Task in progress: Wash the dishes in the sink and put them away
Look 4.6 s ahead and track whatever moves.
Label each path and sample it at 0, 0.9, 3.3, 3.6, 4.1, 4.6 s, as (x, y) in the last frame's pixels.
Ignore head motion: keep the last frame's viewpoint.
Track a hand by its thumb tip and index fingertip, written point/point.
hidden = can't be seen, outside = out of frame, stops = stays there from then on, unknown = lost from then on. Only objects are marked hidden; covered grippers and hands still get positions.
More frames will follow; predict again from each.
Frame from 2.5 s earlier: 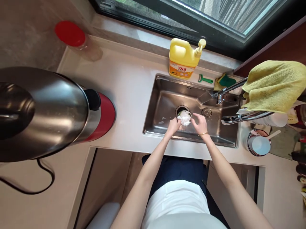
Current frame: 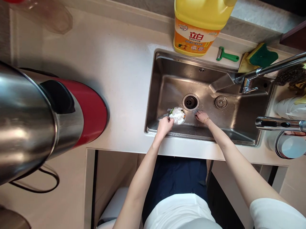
metal sink strainer basket: (177, 116) (188, 115) outside outside outside hidden
left hand: (172, 119)/(173, 123) (182, 119)/(184, 122) outside outside outside outside
right hand: (196, 116)/(196, 115) (195, 118)/(195, 117) outside outside outside unknown

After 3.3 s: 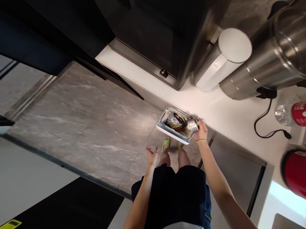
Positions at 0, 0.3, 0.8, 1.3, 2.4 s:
metal sink strainer basket: (193, 124) (178, 122) (175, 122) hidden (175, 123)
left hand: (158, 146)/(153, 147) (171, 125)/(173, 122) (165, 121)/(167, 119) (163, 116)/(166, 116) (164, 115)/(165, 116)
right hand: (199, 120)/(197, 119) (180, 121)/(179, 120) (177, 121)/(175, 120) unknown

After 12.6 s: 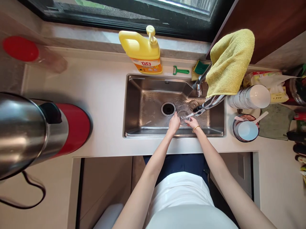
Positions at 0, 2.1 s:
right hand: (184, 120)/(186, 119) (190, 116)/(189, 118)

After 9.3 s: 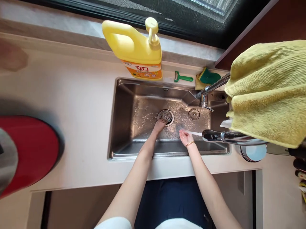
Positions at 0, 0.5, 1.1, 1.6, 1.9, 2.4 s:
left hand: (165, 124)/(167, 123) (164, 125)/(165, 125) (162, 126)/(165, 124) (165, 118)/(167, 112) (163, 115)/(162, 108) (164, 115)/(162, 107)
right hand: (183, 132)/(183, 129) (168, 123)/(166, 119) (166, 119)/(165, 118) (168, 113)/(168, 106) (175, 120)/(174, 113) (187, 117)/(192, 111)

